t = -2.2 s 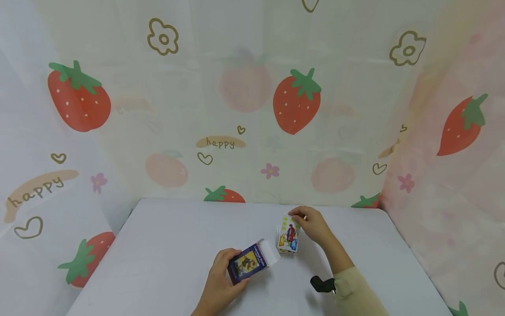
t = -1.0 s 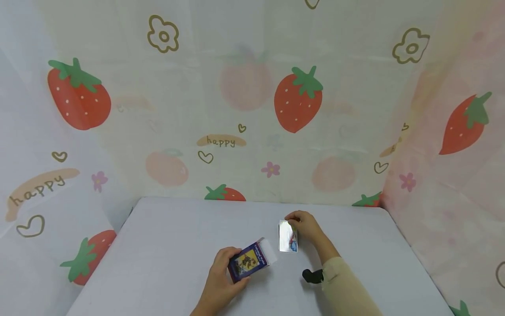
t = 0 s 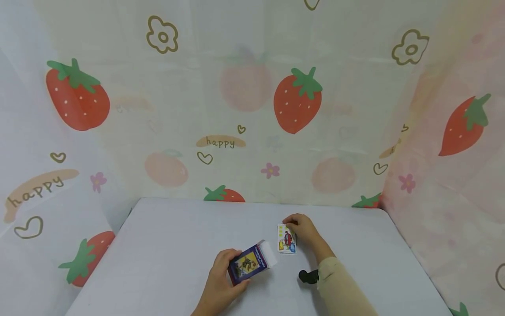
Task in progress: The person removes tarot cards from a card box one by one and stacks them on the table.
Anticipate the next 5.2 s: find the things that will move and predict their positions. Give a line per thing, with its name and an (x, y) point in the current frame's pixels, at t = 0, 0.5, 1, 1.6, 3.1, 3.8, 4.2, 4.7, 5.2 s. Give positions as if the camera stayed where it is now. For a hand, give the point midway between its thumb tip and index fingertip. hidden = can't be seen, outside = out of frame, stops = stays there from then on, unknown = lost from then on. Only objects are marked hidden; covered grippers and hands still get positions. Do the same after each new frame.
right hand: (281, 219) (280, 220) (280, 216) (277, 217) (265, 243) (261, 248) (261, 248) (264, 245) (270, 241)

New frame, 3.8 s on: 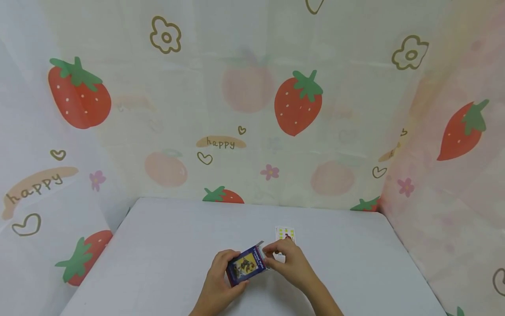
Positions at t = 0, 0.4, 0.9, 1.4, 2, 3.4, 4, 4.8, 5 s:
tarot card with pale blue figure: hidden hidden (263, 251) (267, 253) (271, 251) (292, 231) (290, 233) stops
right hand: (260, 249) (260, 249) (263, 246) (269, 242) (279, 235) (297, 213) (290, 213) (284, 214) (284, 214)

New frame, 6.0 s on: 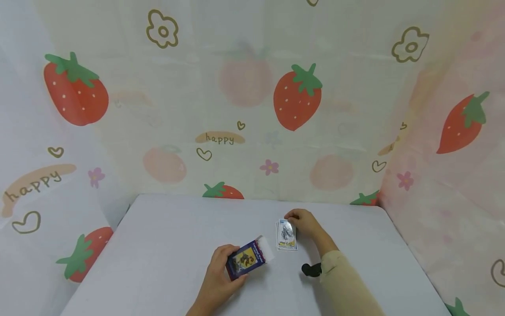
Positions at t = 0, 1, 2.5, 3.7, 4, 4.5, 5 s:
right hand: (282, 215) (281, 217) (280, 213) (267, 229) (265, 234) (261, 240) (258, 243)

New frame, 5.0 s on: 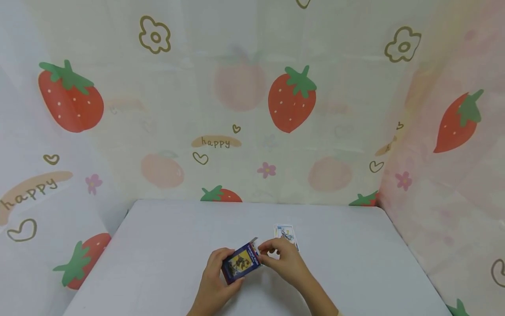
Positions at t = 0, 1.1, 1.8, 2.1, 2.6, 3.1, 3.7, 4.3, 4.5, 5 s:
tarot card with colorful wheel: hidden (260, 250) (261, 249) (262, 249) (267, 246) (274, 241) (284, 227) (287, 224) (288, 223) (290, 227)
right hand: (255, 246) (259, 244) (265, 239) (269, 236) (276, 231) (284, 224) (293, 211) (292, 206) stops

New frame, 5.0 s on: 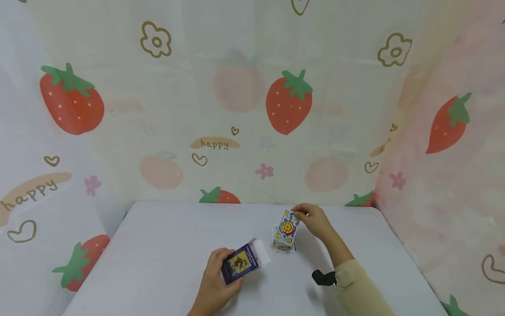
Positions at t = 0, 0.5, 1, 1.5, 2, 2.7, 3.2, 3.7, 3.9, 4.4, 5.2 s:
tarot card with colorful wheel: (288, 227) (287, 232) (284, 234) (283, 235) stops
right hand: (288, 208) (285, 212) (283, 214) (281, 216) (280, 218) (278, 219) (278, 220) (280, 217) (279, 215) (274, 212) (266, 225)

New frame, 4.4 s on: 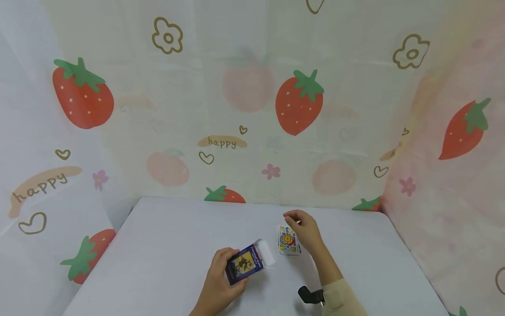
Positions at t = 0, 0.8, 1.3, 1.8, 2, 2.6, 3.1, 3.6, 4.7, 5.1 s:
purple tarot card box: (244, 264) (244, 264) (243, 263) (243, 263) (243, 263) (242, 260) (244, 257) (249, 249) stops
pale gray tarot card: hidden hidden hidden hidden hidden hidden (262, 244) (269, 239) (278, 235) (284, 229)
left hand: (242, 257) (241, 257) (241, 256) (241, 256) (241, 256) (240, 253) (241, 250) (246, 244) stops
right hand: (280, 213) (272, 227) (264, 236) (258, 243) (256, 245) (256, 244) (261, 239) (270, 230) (288, 221) (296, 215)

